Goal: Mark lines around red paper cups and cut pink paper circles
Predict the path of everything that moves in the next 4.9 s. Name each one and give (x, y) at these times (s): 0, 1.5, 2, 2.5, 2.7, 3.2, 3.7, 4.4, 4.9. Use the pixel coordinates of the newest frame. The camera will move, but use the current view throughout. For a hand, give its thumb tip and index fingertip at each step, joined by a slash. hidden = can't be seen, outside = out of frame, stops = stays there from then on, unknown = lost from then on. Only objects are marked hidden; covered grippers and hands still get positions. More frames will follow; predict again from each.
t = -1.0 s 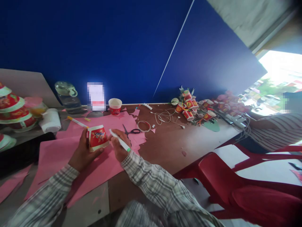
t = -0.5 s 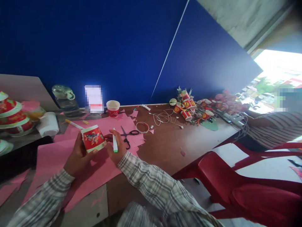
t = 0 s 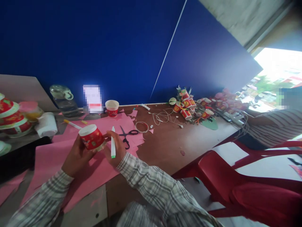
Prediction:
right hand: (104, 147)/(107, 132) (106, 144)/(103, 141) (105, 145)/(103, 140) (105, 145)/(102, 141) (104, 145)/(101, 142) (105, 145)/(102, 142) (106, 145)/(102, 143) (107, 143)/(103, 140) (107, 142)/(105, 140)

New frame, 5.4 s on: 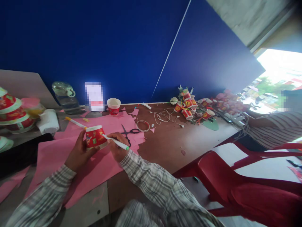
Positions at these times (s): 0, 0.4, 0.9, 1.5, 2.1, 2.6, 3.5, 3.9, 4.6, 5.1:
left hand: (99, 147)/(89, 129) (99, 147)/(90, 129) (100, 147)/(89, 129) (99, 148)/(88, 130) (99, 147)/(88, 130) (99, 147)/(88, 129) (99, 147)/(89, 130) (99, 147)/(89, 129) (99, 147)/(91, 130) (100, 147)/(97, 132)

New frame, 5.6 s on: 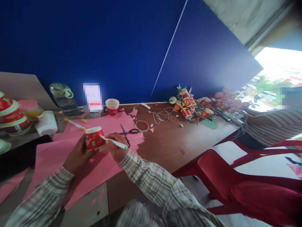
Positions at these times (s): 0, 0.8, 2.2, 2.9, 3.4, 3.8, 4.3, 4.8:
right hand: (108, 140)/(105, 138) (107, 140)/(104, 138) (108, 140)/(106, 137) (108, 141)/(106, 137) (109, 140)/(107, 133) (105, 143)/(101, 138) stops

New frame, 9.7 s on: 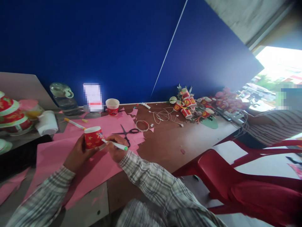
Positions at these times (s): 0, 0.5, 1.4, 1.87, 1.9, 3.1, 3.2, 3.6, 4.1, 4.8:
right hand: (109, 142)/(106, 140) (108, 142)/(105, 139) (108, 142)/(104, 139) (107, 142)/(104, 138) (107, 142)/(104, 138) (108, 140)/(106, 137) (108, 141)/(105, 138) (107, 141)/(103, 139) (108, 141)/(105, 138) (108, 139)/(111, 130)

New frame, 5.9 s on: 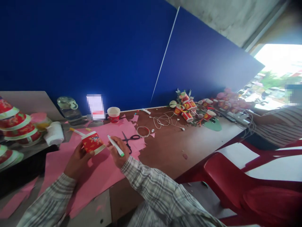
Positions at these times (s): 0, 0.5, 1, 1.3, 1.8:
left hand: (95, 151)/(92, 139) (95, 151)/(92, 139) (96, 152)/(91, 140) (96, 152)/(88, 139) (91, 150)/(83, 138)
right hand: (111, 146)/(111, 138) (112, 146)/(113, 139) (109, 149)/(110, 139) (108, 150)/(110, 139) (106, 152)/(107, 142)

